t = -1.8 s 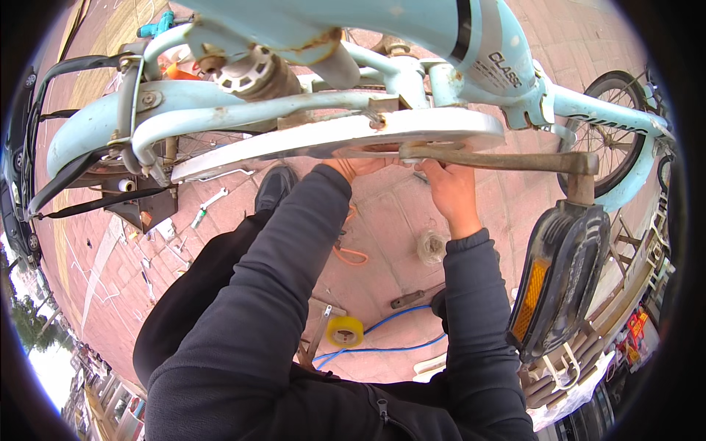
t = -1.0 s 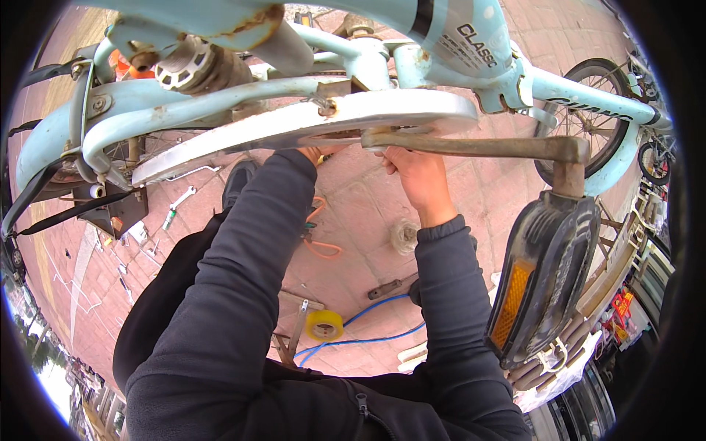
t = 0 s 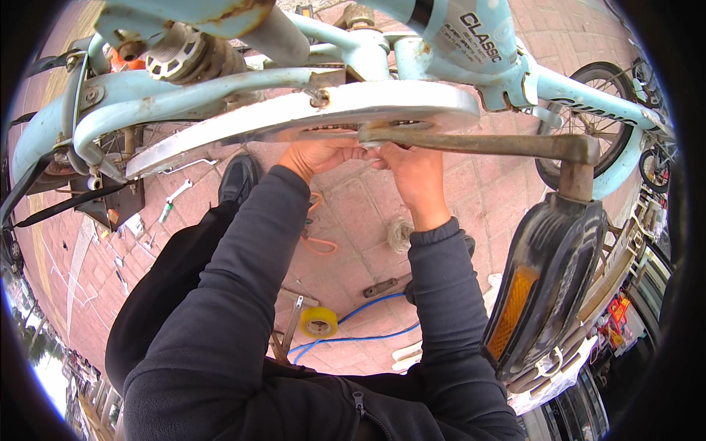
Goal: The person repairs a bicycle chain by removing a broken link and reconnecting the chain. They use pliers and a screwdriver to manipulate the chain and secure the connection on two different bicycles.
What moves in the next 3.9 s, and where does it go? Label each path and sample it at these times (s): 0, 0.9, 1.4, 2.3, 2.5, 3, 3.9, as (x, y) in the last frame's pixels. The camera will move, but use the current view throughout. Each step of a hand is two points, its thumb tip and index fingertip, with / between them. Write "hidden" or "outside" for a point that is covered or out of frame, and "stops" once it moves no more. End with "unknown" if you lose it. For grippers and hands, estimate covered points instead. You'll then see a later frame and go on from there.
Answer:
left hand: (360, 130)/(376, 118) (369, 150)/(376, 142) (374, 149)/(378, 135) (373, 149)/(378, 134) (374, 149)/(378, 136) (375, 150)/(378, 138) (382, 142)/(381, 128)
right hand: (381, 140)/(380, 128) (430, 120)/(421, 104) (421, 125)/(410, 105) (417, 122)/(405, 104) (415, 105)/(413, 93) (408, 127)/(410, 111) (393, 129)/(389, 132)

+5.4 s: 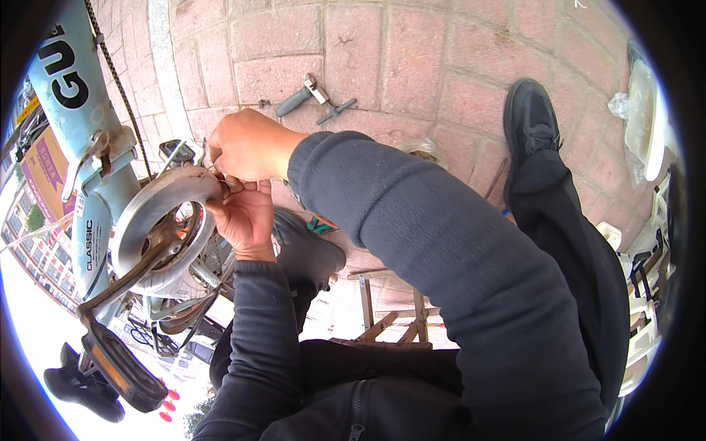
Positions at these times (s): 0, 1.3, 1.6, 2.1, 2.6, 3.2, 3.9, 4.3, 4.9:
bicycle chain: (221, 182) (225, 165) (223, 160) (221, 165) (226, 169) (234, 171) hidden hidden (221, 221)
left hand: (212, 201)/(215, 171) (226, 179)/(224, 159) (210, 196)/(222, 157) (210, 200)/(216, 159) (213, 192)/(218, 159) (224, 187)/(229, 155) (244, 150)/(248, 142) (227, 156)/(241, 147) (247, 138)/(241, 136)
right hand: (223, 166)/(223, 164) (230, 163)/(232, 159) (237, 157)/(237, 154) (221, 155)/(224, 161) (231, 176)/(235, 182) (232, 159)/(235, 170) (251, 137)/(258, 136) (253, 136)/(257, 137) (243, 145)/(245, 135)

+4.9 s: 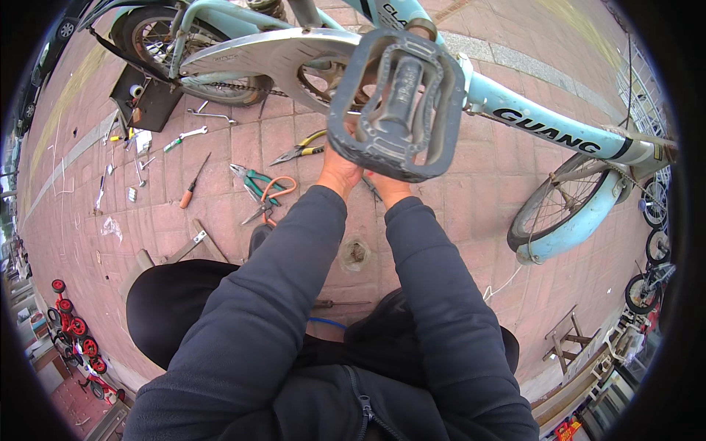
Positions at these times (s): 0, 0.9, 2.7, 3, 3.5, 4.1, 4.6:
green-handled pliers: (255, 182) (255, 182) (400, 153) (390, 136) (384, 135) (371, 152) (368, 141)
bicycle chain: (276, 94) (380, 138) (366, 127) (359, 124) (358, 122) hidden hidden
left hand: (365, 131)/(365, 124) (369, 130)/(378, 133) (357, 119)/(361, 114) (353, 117)/(358, 114) (351, 120)/(359, 117) (390, 136)/(392, 149) (389, 136)/(386, 143)
right hand: (369, 135)/(372, 134) (390, 155)/(389, 167) (411, 194)/(407, 179) (423, 172)/(408, 148) (416, 167)/(402, 147) (378, 190)/(394, 174) (369, 177)/(373, 180)

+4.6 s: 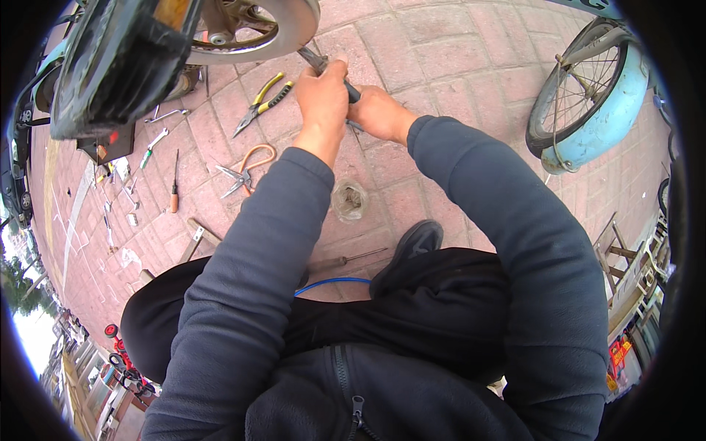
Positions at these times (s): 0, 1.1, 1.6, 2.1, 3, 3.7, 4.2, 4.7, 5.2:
green-handled pliers: (329, 73) (334, 80) (334, 86) (334, 86) (336, 77) (333, 69) (378, 89) (394, 106) (379, 103)
bicycle chain: hidden hidden hidden hidden hidden (301, 49) (311, 46) (314, 55) (159, 82)
left hand: (340, 57)/(342, 66) (334, 48)/(343, 66) (329, 54)/(339, 63) (336, 54)/(347, 66) (335, 49)/(343, 60) (300, 49)/(311, 42) (298, 47)/(297, 39) (299, 49)/(302, 44) (259, 47)/(309, 47)
right hand: (336, 111)/(345, 112) (343, 110)/(358, 95) (336, 117)/(340, 123) (339, 116)/(342, 104) (342, 121)/(367, 99) (362, 97)/(371, 83) (383, 121)/(381, 123) (391, 109)/(403, 111) (389, 107)/(398, 107)

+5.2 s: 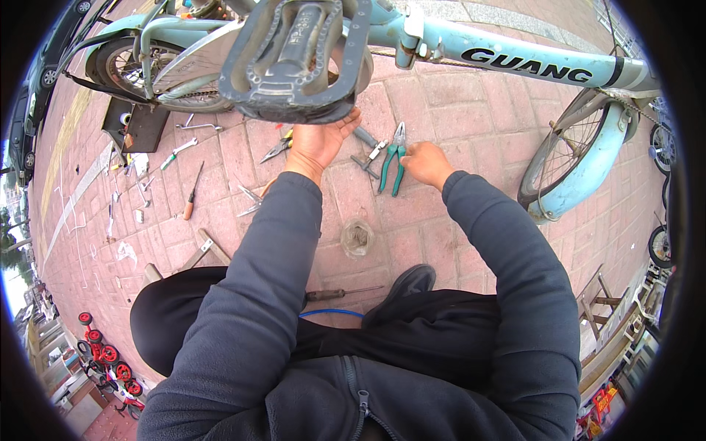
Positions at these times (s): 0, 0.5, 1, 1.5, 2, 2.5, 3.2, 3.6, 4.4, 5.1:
light blue folding bicycle: (386, 31) (386, 31) (386, 31) (386, 31) (386, 31) outside outside outside outside outside
green-handled pliers: (394, 155) (393, 156) (391, 159) (380, 160) stops
bicycle chain: (210, 93) (211, 92) (242, 90) stops
left hand: (307, 88)/(346, 97) (309, 88)/(348, 98) (316, 88)/(348, 98) (318, 87)/(335, 98) (319, 84)/(334, 93) outside (123, 10)/outside (143, 10)/outside (138, 16)/(129, 8) (134, 20)/(126, 10)
right hand: (401, 160)/(409, 161) (396, 157)/(404, 159) (397, 159)/(404, 162) (397, 161)/(404, 163) (397, 144)/(400, 145) (398, 48)/(368, 75) (270, 155)/(272, 159) (425, 161)/(426, 148) (307, 9)/(296, 19) (441, 142)/(435, 146)

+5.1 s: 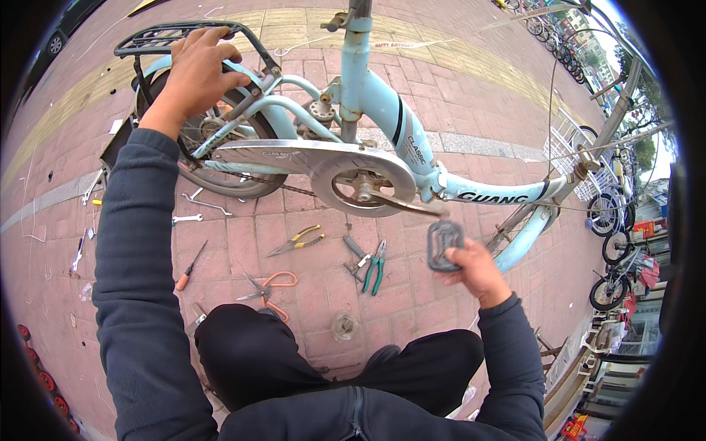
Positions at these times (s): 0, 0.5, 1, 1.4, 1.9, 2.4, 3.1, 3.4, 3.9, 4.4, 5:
light blue folding bicycle: (408, 141) (386, 150) (509, 50) (511, 19) (542, 123) (561, 99) (540, 57) (529, 34) (491, 3) outside outside
left hand: (236, 76)/(232, 57) (209, 88)/(210, 66) (202, 4)/(219, 19) outside/(254, 3) (341, 195)/(286, 183) (457, 90)/(438, 111) (505, 81)/(500, 97) (507, 58)/(500, 70) (496, 34)/(492, 42) outside/(465, 7) outside
right hand: (441, 252)/(431, 255) (543, 171)/(550, 151) unknown

